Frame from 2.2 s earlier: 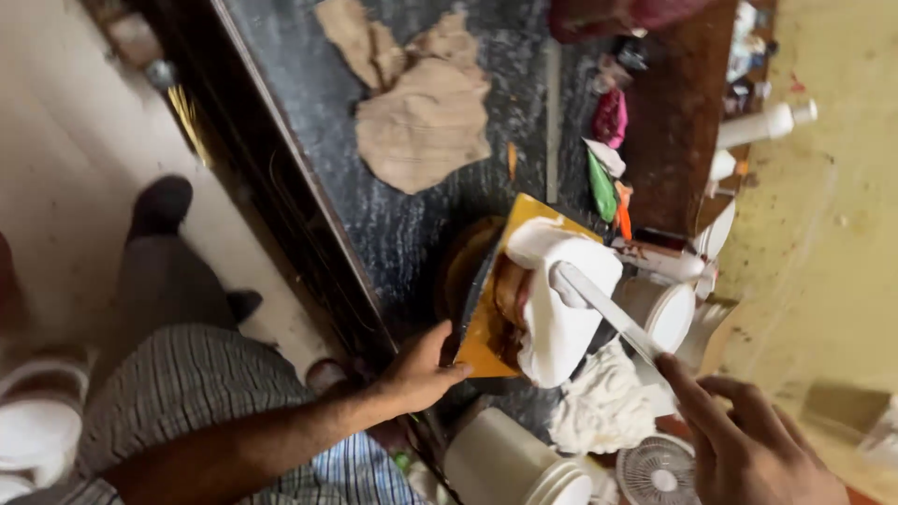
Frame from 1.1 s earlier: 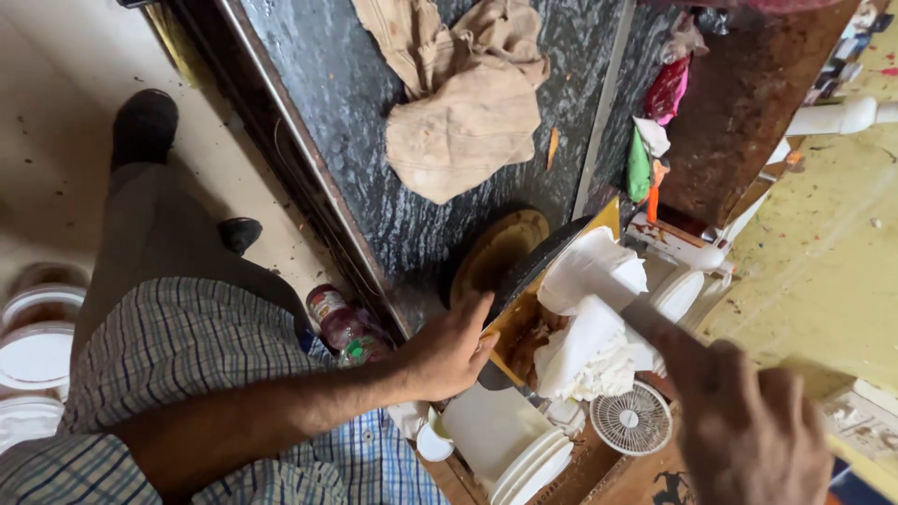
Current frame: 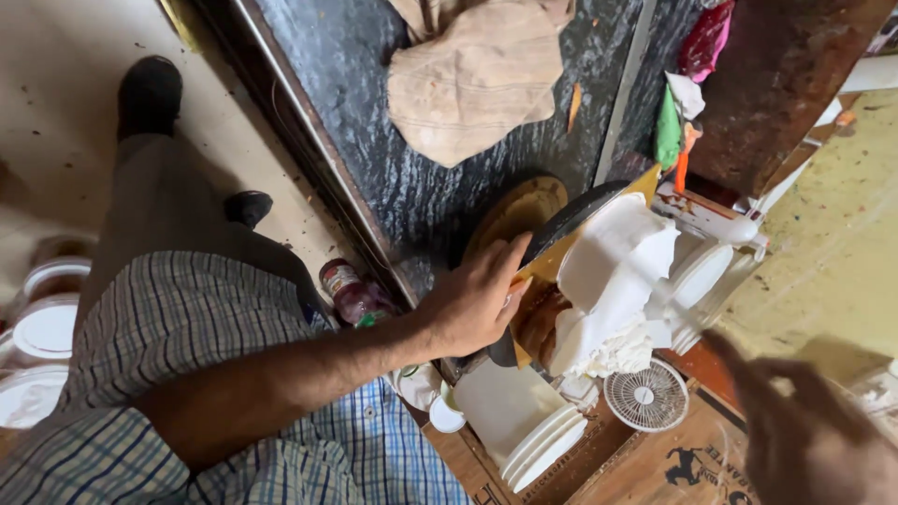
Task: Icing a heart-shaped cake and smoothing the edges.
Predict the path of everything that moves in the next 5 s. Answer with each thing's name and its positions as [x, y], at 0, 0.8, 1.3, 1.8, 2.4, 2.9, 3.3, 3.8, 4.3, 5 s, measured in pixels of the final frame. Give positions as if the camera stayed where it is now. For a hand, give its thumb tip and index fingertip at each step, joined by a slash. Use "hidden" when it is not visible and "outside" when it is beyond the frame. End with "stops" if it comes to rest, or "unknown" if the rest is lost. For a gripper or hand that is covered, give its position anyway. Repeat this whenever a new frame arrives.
heart-shaped cake on gold board: [595, 285] [606, 289] [594, 320] [594, 320] [594, 320] [594, 320] [594, 320] [594, 320] [604, 299] [595, 293]
blue-handled icing spatula: [688, 317] [538, 480] outside outside [428, 498] outside outside [533, 467] [653, 382] [620, 372]
white bucket of icing cream: [519, 418] [519, 418] [533, 443] [544, 485] [545, 471] [531, 470] [538, 457] [537, 414] stops
dark round cake turntable: [554, 248] [550, 275] [545, 314] [545, 314] [545, 314] [545, 314] [545, 314] [545, 314] [540, 283] [535, 271]
left hand: [523, 288]/[523, 235] [516, 259]/[507, 228] [513, 450]/[497, 426] outside/[549, 488] outside/[553, 476] outside/[531, 488] [564, 482]/[554, 455] [470, 395]/[474, 360] [489, 365]/[486, 296] [492, 367]/[506, 307]

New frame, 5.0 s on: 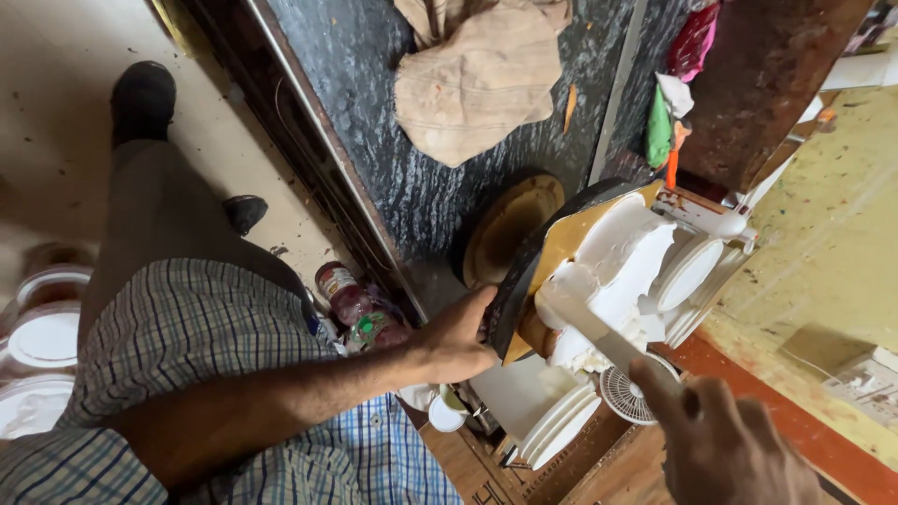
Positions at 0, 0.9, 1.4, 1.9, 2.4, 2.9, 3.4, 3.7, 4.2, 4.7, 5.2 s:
heart-shaped cake on gold board: [600, 278] [596, 283] [587, 299] [595, 319] stops
blue-handled icing spatula: [627, 358] [671, 316] [664, 336] [509, 479] outside [436, 490] [439, 504] outside outside [542, 472] [678, 380]
white bucket of icing cream: [536, 407] [536, 407] [536, 407] [536, 407] [540, 416] [531, 436] [534, 434] [527, 437] [537, 427] [543, 408] [543, 408]
dark round cake turntable: [540, 257] [546, 253] [550, 254] [551, 302] [551, 302] [551, 302] [551, 302] [551, 302] [551, 302] [551, 302] [557, 275]
left hand: [499, 353]/[512, 294] [509, 331]/[507, 282] [517, 299]/[517, 249] [455, 337]/[454, 330] [578, 459]/[561, 431] outside/[554, 472] [557, 503]/[560, 469] outside/[547, 479] [570, 474]/[561, 449] [495, 395]/[503, 361] [537, 294]/[514, 292]
right hand: [681, 430]/[646, 371] [707, 372]/[677, 323] [709, 377]/[680, 329] unknown

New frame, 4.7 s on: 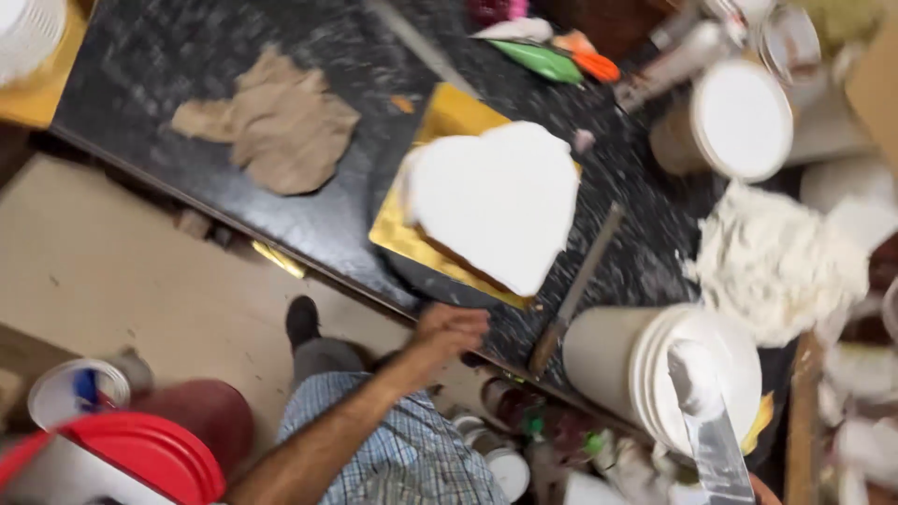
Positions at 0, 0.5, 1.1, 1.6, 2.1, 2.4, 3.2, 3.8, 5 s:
heart-shaped cake on gold board: [488, 199] [460, 198] [451, 199] [460, 195] [462, 189] [476, 211] stops
blue-handled icing spatula: [718, 456] [474, 175] [406, 138] [405, 185] [406, 213] [476, 105] outside outside outside
white bucket of icing cream: [665, 369] [665, 369] [665, 369] [665, 369] [665, 369] [665, 369] [665, 380] [667, 422] [672, 404]
dark round cake turntable: [456, 231] [427, 198] [425, 191] [435, 188] [442, 181] [456, 222] stops
left hand: [476, 338]/[478, 307] [373, 211]/[383, 227] [368, 178]/[377, 196] [372, 170]/[377, 183] [370, 153]/[378, 166] [359, 175]/[377, 184] [683, 385]/[645, 363] [726, 481]/[694, 428] [722, 436]/[686, 396]
right hand: [734, 472]/[727, 431] [534, 196]/[480, 165] [418, 155]/[412, 129] [429, 179]/[404, 165] [430, 201]/[403, 192] [516, 148]/[491, 121] outside outside outside

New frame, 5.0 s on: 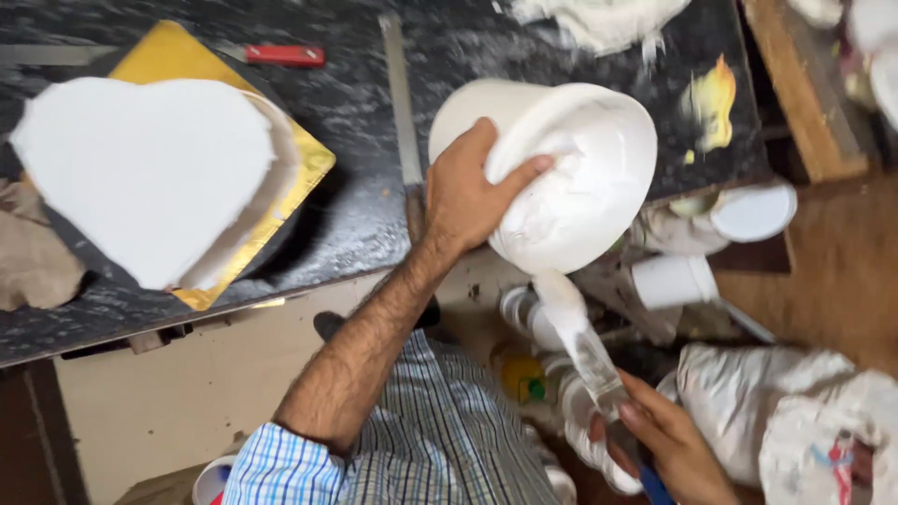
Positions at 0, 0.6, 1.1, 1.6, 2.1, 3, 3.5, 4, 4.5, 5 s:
heart-shaped cake on gold board: [157, 171] [157, 171] [144, 160] [127, 171] [119, 172] [111, 191] [126, 188] [175, 167] stops
blue-handled icing spatula: [603, 382] [565, 104] [30, 191] [63, 239] [105, 215] [46, 252] [245, 229] [635, 145] [679, 277] [657, 261]
white bucket of icing cream: [550, 171] [543, 124] [543, 124] [543, 124] [543, 124] [543, 124] [543, 124] [543, 124] [542, 132] [539, 132]
dark round cake turntable: [182, 182] [182, 182] [185, 184] [166, 188] [160, 187] [145, 192] [167, 194] [220, 176] stops
left hand: [555, 180]/[507, 165] [303, 296]/[299, 254] [214, 306]/[203, 250] [178, 307]/[174, 248] [162, 306]/[159, 242] [121, 300]/[114, 235] [104, 272]/[90, 224] [389, 315]/[389, 277] [510, 237]/[466, 175] [455, 258]/[437, 205]
right hand: [620, 411]/[596, 375] [608, 125]/[569, 90] [9, 195]/[35, 201] [8, 233]/[34, 234] [36, 219]/[82, 216] outside/[5, 245] [230, 202]/[226, 216] [650, 220]/[638, 168] [707, 328]/[696, 286] [682, 271]/[669, 274]

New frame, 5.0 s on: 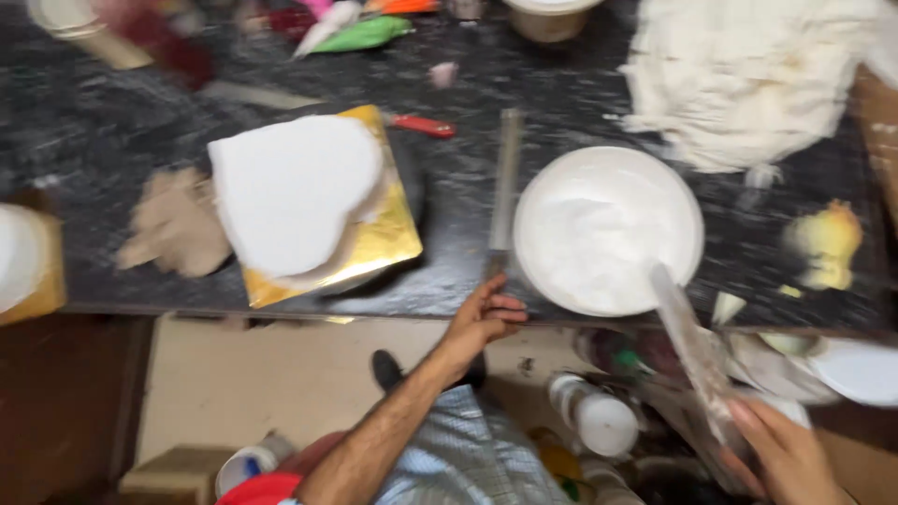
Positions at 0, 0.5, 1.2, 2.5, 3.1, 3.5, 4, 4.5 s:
heart-shaped cake on gold board: [306, 199] [298, 202] [317, 193] [341, 189] [327, 191] [308, 192] [303, 207] [300, 209]
blue-handled icing spatula: [713, 390] [630, 333] [492, 238] [314, 247] [349, 245] [411, 213] [397, 191] [295, 258]
left hand: [498, 328]/[494, 275] [332, 314]/[327, 287] [264, 279]/[264, 264] [210, 197]/[241, 203] [210, 226]/[243, 225] [292, 306]/[298, 296] [271, 334]/[272, 283] [290, 341]/[292, 289]

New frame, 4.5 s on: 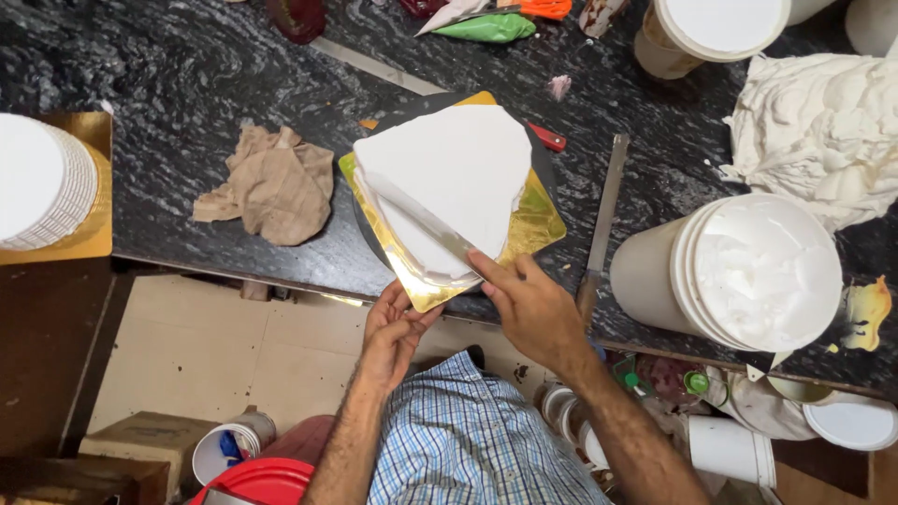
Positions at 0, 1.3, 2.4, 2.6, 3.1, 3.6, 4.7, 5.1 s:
heart-shaped cake on gold board: [449, 194] [458, 190] [464, 176] [476, 180] [461, 178] [472, 182] [450, 202] [445, 200]
blue-handled icing spatula: [460, 247] [560, 232] [730, 461] [766, 458] [734, 412] [648, 434] [548, 186] [531, 176]
left hand: [413, 326]/[414, 272] [406, 317]/[392, 269] [404, 299]/[405, 266] [407, 282]/[409, 261] [394, 259]/[395, 255] [396, 258]/[398, 252] [342, 277]/[370, 246] [323, 241]/[353, 216]
right hand: [495, 285]/[482, 250] [574, 275]/[570, 240] outside/[733, 485] outside/[767, 475] [743, 432]/[715, 438] [643, 481]/[646, 448] [566, 235]/[560, 201] [549, 215]/[541, 185]

